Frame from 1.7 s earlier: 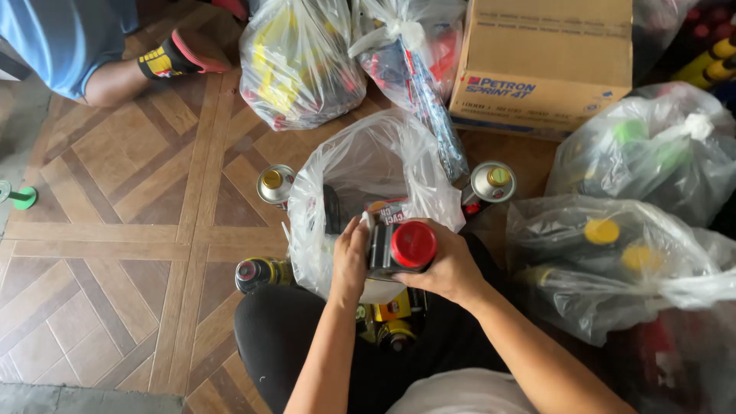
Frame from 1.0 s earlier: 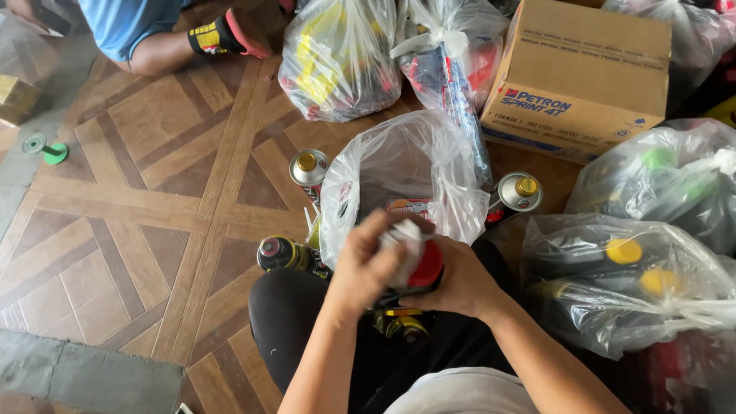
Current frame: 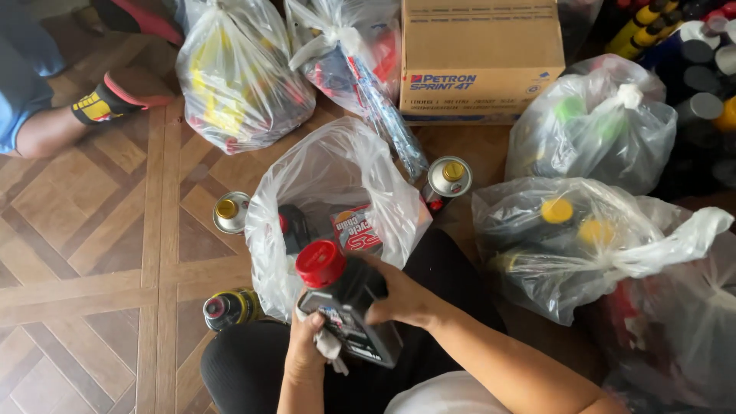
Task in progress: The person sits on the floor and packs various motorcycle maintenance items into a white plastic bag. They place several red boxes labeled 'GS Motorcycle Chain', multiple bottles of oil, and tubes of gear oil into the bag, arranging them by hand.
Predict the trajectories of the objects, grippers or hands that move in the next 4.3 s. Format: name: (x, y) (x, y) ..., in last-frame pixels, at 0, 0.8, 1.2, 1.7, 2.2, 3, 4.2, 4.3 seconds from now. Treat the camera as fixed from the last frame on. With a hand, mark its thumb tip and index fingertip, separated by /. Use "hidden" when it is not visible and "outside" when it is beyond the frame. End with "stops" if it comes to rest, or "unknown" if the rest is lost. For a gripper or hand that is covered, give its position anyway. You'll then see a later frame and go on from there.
dark oil bottle with red cap: (351, 310) (455, 214) (439, 228) (435, 240) stops
dark oil bottle with red cap: (293, 228) (293, 228) (293, 228) (293, 228) (315, 196) (417, 208) (422, 252) (422, 252)
small white rag: (327, 343) (313, 225) hidden hidden hidden (369, 169) (367, 195) (361, 195)
open white plastic bag: (333, 207) (333, 207) (333, 207) (333, 207) (349, 178) (333, 182) stops
left hand: (321, 318)/(327, 275) (334, 216)/(336, 207) (350, 225)/(342, 227) (275, 195)/(276, 188) (315, 205)/(293, 189) (370, 150)/(368, 141) (384, 213)/(402, 181) (385, 213)/(398, 181)
right hand: (369, 321)/(338, 259) (462, 238)/(481, 194) (449, 252)/(460, 220) (432, 248)/(443, 198) (411, 207)/(412, 193) (419, 225)/(423, 191) (450, 242)/(421, 247) (440, 235)/(424, 239)

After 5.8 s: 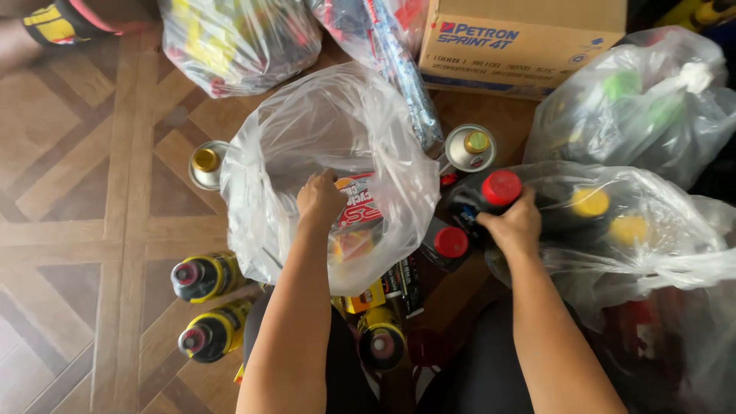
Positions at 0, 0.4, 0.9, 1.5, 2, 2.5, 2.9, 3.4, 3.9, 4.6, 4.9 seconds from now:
dark oil bottle with red cap: (481, 198) (462, 208) (482, 204) stops
red motorcycle chain box: (357, 201) (357, 201) (357, 201) (372, 193) (352, 158) (378, 200) (410, 186) (405, 172) (401, 179) (401, 159) (410, 254)
small white rag: hidden hidden hidden hidden hidden (266, 176) (279, 150) (290, 125) hidden hidden hidden
open white plastic bag: (331, 178) (331, 178) (331, 178) (347, 184) (360, 170) (367, 161) stops
left hand: (340, 194)/(335, 182) (358, 239)/(345, 183) (341, 213)/(335, 187) (362, 199)/(348, 192) (335, 182)/(332, 150) (314, 167)/(299, 133) (418, 151)/(373, 90) (314, 95)/(300, 84) (335, 123)/(384, 106) (412, 163)/(391, 139) (400, 284)/(404, 262)
right hand: (481, 218)/(515, 192) (468, 232)/(498, 194) (371, 245)/(353, 234) (401, 231)/(418, 185) (401, 206)/(430, 216) (457, 229)/(420, 199) (504, 204)/(455, 175) (518, 206)/(475, 185) (488, 204)/(462, 192) (511, 179)/(459, 170) (493, 182)/(470, 185)

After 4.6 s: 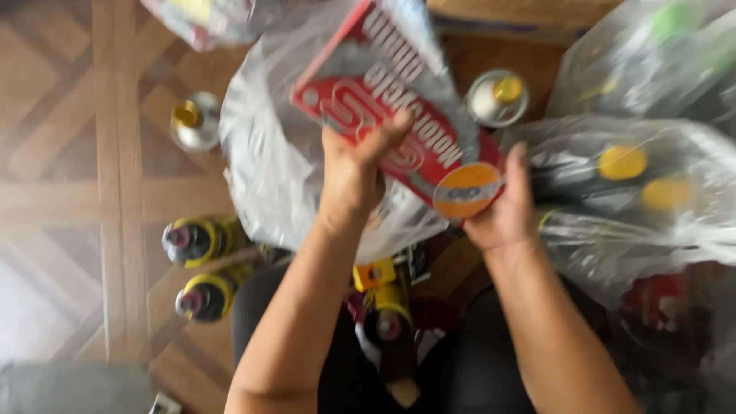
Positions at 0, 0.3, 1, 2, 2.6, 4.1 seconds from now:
red motorcycle chain box: (397, 121) (409, 234) (394, 271) (361, 278) stops
red motorcycle chain box: (352, 161) (352, 161) (352, 161) (359, 147) (352, 181) (391, 140)
open white plastic bag: (322, 149) (322, 149) (338, 148) (315, 126) (340, 133) (344, 132)
left hand: (411, 124)/(386, 97) (401, 261)/(405, 237) (395, 253)/(390, 249) (349, 186)/(334, 145) (297, 234)/(299, 161) (398, 161)/(398, 112)
right hand: (526, 137)/(466, 129) (505, 141)/(478, 145) (410, 197)/(395, 180) (372, 221)/(369, 211) (418, 140)/(370, 161) (482, 143)/(456, 144)

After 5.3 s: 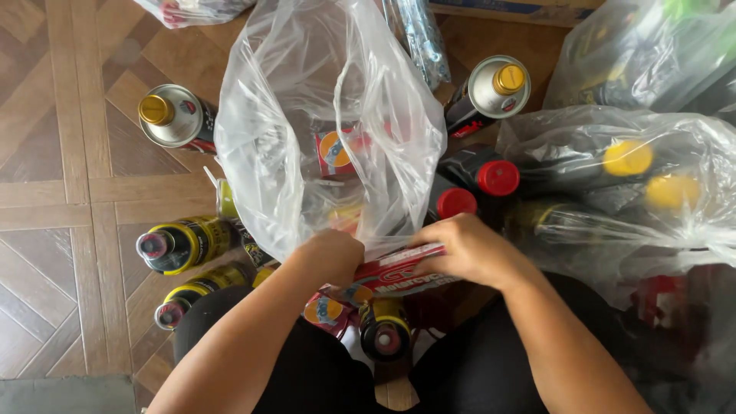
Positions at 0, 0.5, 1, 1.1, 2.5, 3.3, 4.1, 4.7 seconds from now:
red motorcycle chain box: (397, 270) (383, 282) (389, 270) stops
red motorcycle chain box: (351, 149) (351, 149) (351, 149) (351, 149) (380, 116) hidden outside (381, 34)
open white plastic bag: (331, 127) (331, 127) (331, 127) (331, 127) (331, 127) (356, 75) outside outside
left hand: (336, 286)/(346, 272) (355, 148)/(356, 142) (371, 143)/(365, 138) (367, 145)/(371, 138) (358, 175)/(342, 129) (355, 141)/(386, 61) (481, 66)/outside (267, 41)/(283, 18)
right hand: (416, 277)/(411, 254) (389, 270)/(388, 255) (404, 274)/(383, 254) (408, 278)/(392, 260) (405, 127)/(404, 119) (402, 145)/(386, 118) outside/(465, 1) (482, 33)/(456, 54)

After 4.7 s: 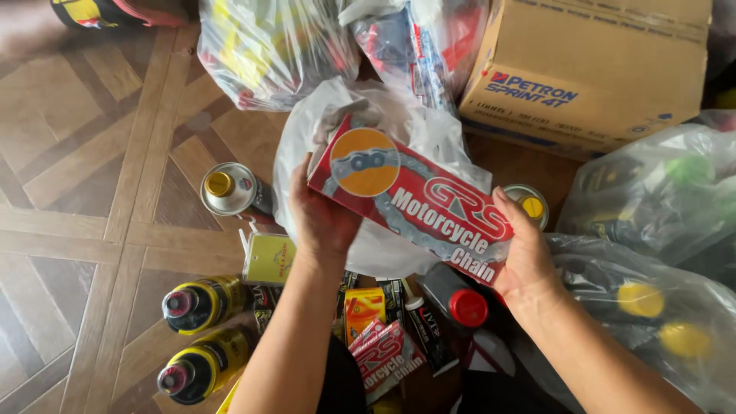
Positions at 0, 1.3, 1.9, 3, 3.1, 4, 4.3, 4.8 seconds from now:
red motorcycle chain box: (385, 360) (385, 360) (385, 360) (371, 329) (387, 304) (347, 215) stops
red motorcycle chain box: (412, 200) (401, 201) (364, 214) (346, 209) stops
small white rag: (333, 122) hidden hidden hidden hidden hidden hidden (313, 235)
open white plastic bag: (374, 178) (373, 189) (355, 181) (344, 189) (342, 186) (351, 181) (347, 199) (350, 192)
left hand: (314, 156)/(332, 140) (360, 229)/(353, 191) (331, 235)/(324, 192) (313, 224)/(314, 208) (308, 219)/(312, 207) (310, 260)/(324, 239) (325, 283)/(323, 285) (320, 223)/(296, 194)
right hand: (499, 188)/(474, 196) (404, 179)/(419, 186) (377, 226)/(376, 207) (450, 363)/(390, 291) (461, 345)/(411, 264) (388, 237)/(374, 193) (397, 245)/(380, 198) (380, 248)/(367, 222)

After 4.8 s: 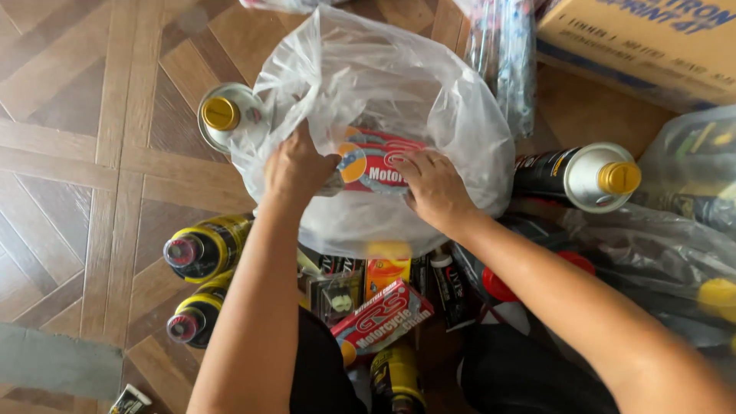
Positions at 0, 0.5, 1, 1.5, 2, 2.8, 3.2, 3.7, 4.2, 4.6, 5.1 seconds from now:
red motorcycle chain box: (382, 322) (369, 336) (438, 295) (450, 182) (413, 189) (393, 176) (380, 176) (396, 175) stops
yellow-orange small box: (388, 274) (388, 274) (388, 274) (388, 274) (388, 274) (388, 274) (388, 274) (381, 305) (378, 309) (366, 176) (393, 208)
small white rag: (331, 182) (342, 163) (357, 136) (394, 151) (437, 169) hidden hidden hidden (359, 149) (414, 141) (381, 154)
open white plastic bag: (379, 132) (373, 147) (373, 147) (379, 139) (372, 149) stops
left hand: (340, 168)/(310, 132) (401, 204)/(392, 185) (367, 126)/(370, 118) (355, 212)/(353, 213) (434, 179)/(432, 134) (351, 153)/(334, 161) (350, 180)/(336, 182) (339, 190)/(332, 187) (359, 164)/(356, 146) (415, 170)/(412, 147) (374, 158)/(378, 144)
right hand: (407, 199)/(396, 168) (387, 317)/(362, 308) (495, 321)/(431, 258) (479, 223)/(475, 143) (419, 210)/(435, 128) (401, 207)/(428, 144) (424, 214)/(409, 168) (378, 299)/(364, 289) (436, 305)/(407, 265) (407, 180)/(428, 102) (409, 233)/(415, 160)

